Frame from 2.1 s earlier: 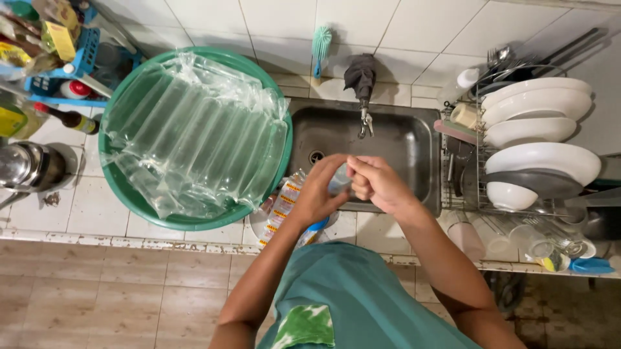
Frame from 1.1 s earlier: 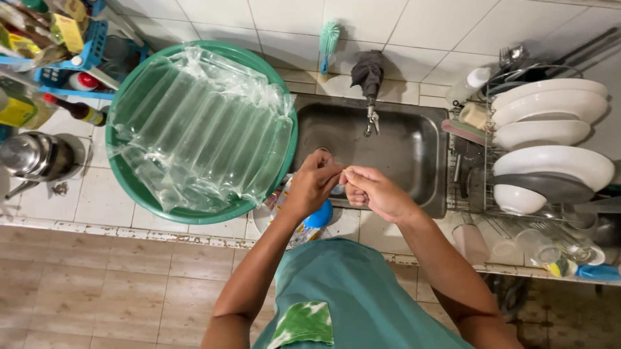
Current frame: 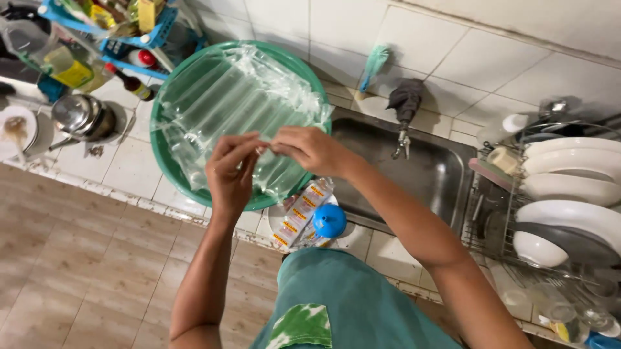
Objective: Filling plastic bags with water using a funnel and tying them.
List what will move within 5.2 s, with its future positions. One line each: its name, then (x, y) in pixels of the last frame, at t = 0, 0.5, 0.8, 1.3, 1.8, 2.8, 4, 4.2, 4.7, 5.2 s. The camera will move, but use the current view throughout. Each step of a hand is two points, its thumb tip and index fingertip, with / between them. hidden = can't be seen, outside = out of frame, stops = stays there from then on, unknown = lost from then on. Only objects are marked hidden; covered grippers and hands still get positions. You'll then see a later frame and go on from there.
clear plastic bag of water: (254, 157) (258, 118) (261, 116) (260, 115) (269, 112) (273, 117) (272, 132) (268, 137) (184, 179) (184, 175)
left hand: (263, 147)/(266, 142) (260, 116)/(259, 113) (264, 110)/(263, 108) (262, 104)/(260, 101) (269, 105)/(270, 104) (276, 110)/(274, 110) (275, 124)/(275, 120) (272, 129)/(271, 122) (207, 169)/(175, 165) (202, 198)/(224, 184)
right hand: (277, 152)/(276, 149) (267, 109)/(266, 103) (270, 108)/(268, 105) (267, 109)/(265, 101) (276, 105)/(278, 98) (281, 119)/(285, 108) (273, 117)/(279, 122) (269, 125)/(275, 129) (238, 185)/(235, 180) (292, 190)/(291, 185)

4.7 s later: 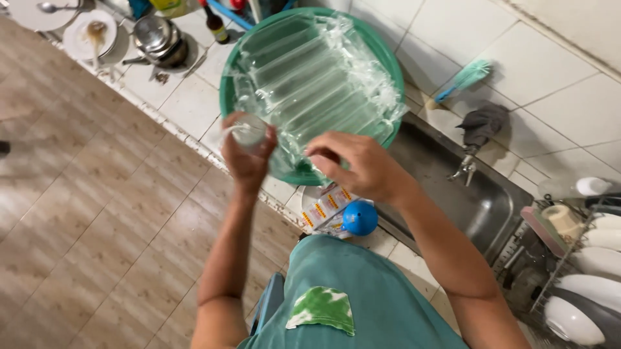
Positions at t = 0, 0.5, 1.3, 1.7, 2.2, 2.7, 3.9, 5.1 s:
clear plastic bag of water: (248, 132) (238, 127) (227, 145) (205, 134) (255, 117) stops
clear plastic bag: hidden hidden hidden hidden hidden hidden (380, 194) (449, 220)
left hand: (277, 130)/(249, 116) (249, 155)/(274, 148) (239, 144)/(223, 135) (212, 126)/(204, 119) (279, 138)/(271, 114) (347, 197)/(348, 187) (375, 194)/(373, 188) (413, 181)/(414, 178)
right hand: (316, 158)/(313, 152) (344, 178)/(344, 173) (326, 200)/(326, 197) (320, 196)/(320, 194) (340, 192)/(338, 190) (377, 193)/(378, 191) (392, 188)/(393, 188) (520, 259)/(511, 258)

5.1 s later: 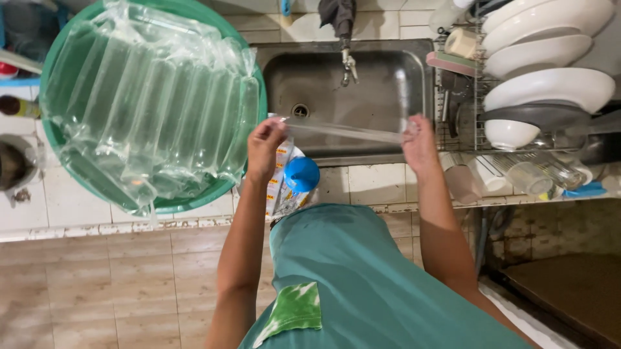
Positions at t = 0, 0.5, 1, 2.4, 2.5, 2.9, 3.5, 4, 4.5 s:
clear plastic bag: (342, 131) (327, 122) (320, 125) (322, 123) (322, 119) (333, 109) (332, 112) (337, 118) (327, 115)
left hand: (284, 126)/(283, 122) (280, 93)/(277, 83) (332, 124)/(318, 101) (330, 131)/(314, 100) (327, 129)/(313, 101) (337, 124)/(320, 92) (316, 126)/(317, 99) (316, 135)/(320, 108) (334, 123)/(326, 98)
right hand: (419, 115)/(413, 120) (381, 136)/(380, 135) (333, 127)/(333, 120) (328, 119)/(335, 112) (331, 117)/(338, 111) (337, 111)/(343, 101) (340, 121)/(356, 101) (348, 121)/(357, 122) (326, 121)/(333, 112)

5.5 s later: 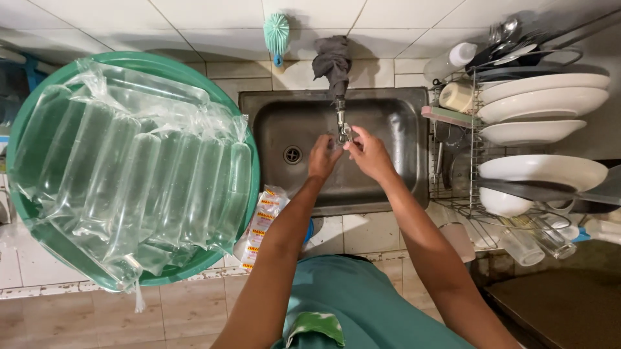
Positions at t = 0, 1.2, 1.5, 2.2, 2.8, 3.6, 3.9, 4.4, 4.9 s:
left hand: (342, 149)/(333, 139) (357, 140)/(355, 139) stops
right hand: (346, 144)/(351, 128) (368, 128)/(351, 121) (365, 127)/(350, 120) (367, 128)/(350, 118) (365, 129)/(350, 119) stops

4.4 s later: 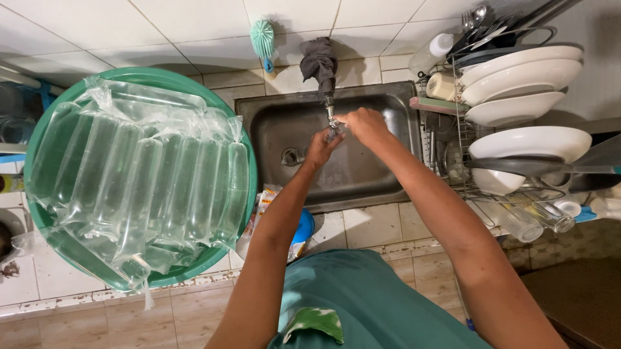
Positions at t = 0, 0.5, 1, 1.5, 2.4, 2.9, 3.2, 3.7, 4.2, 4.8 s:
clear plastic bag: (332, 137) (332, 136) (328, 151) (328, 164) (350, 209) (347, 207) (359, 197) (350, 228) (336, 223) (329, 223)
left hand: (344, 136)/(341, 136) (343, 135)/(340, 137) (333, 147)/(336, 137) (332, 160)/(334, 159) (358, 214)/(364, 194) (360, 217)/(365, 200) (362, 206)/(363, 205) (337, 187)/(357, 199) (317, 201)/(339, 212) (299, 206)/(315, 225)
right hand: (349, 125)/(333, 118) (347, 125)/(333, 117) (331, 151)/(340, 130) (343, 173)/(344, 159) (355, 220)/(354, 216) (350, 216)/(348, 207) (351, 221)/(364, 185) (376, 214)/(329, 211) (356, 218)/(322, 218) (356, 229)/(326, 226)

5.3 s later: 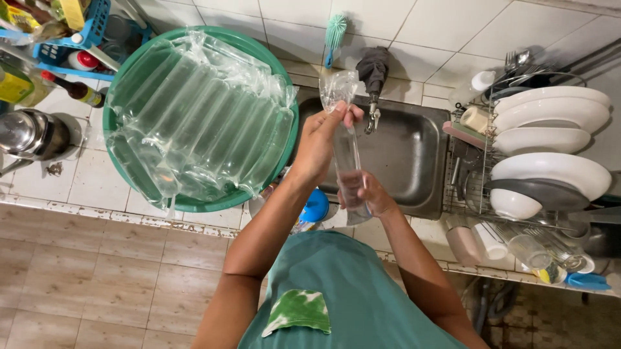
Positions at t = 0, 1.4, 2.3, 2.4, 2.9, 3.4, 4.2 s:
clear plastic bag: (348, 157) (340, 167) (348, 156) (345, 152) (347, 156) (354, 158) (356, 165)
left hand: (340, 104)/(347, 128) (348, 170)/(349, 149) (356, 168)/(351, 134) (353, 158)/(352, 130) (353, 165)/(353, 135) (358, 168)/(357, 137) (363, 173)/(367, 139)
right hand: (367, 184)/(343, 181) (344, 168)/(348, 174) (366, 135)/(364, 150) (347, 156)/(348, 170) (363, 145)/(361, 161) (369, 139)/(367, 155) (367, 144)/(364, 159)

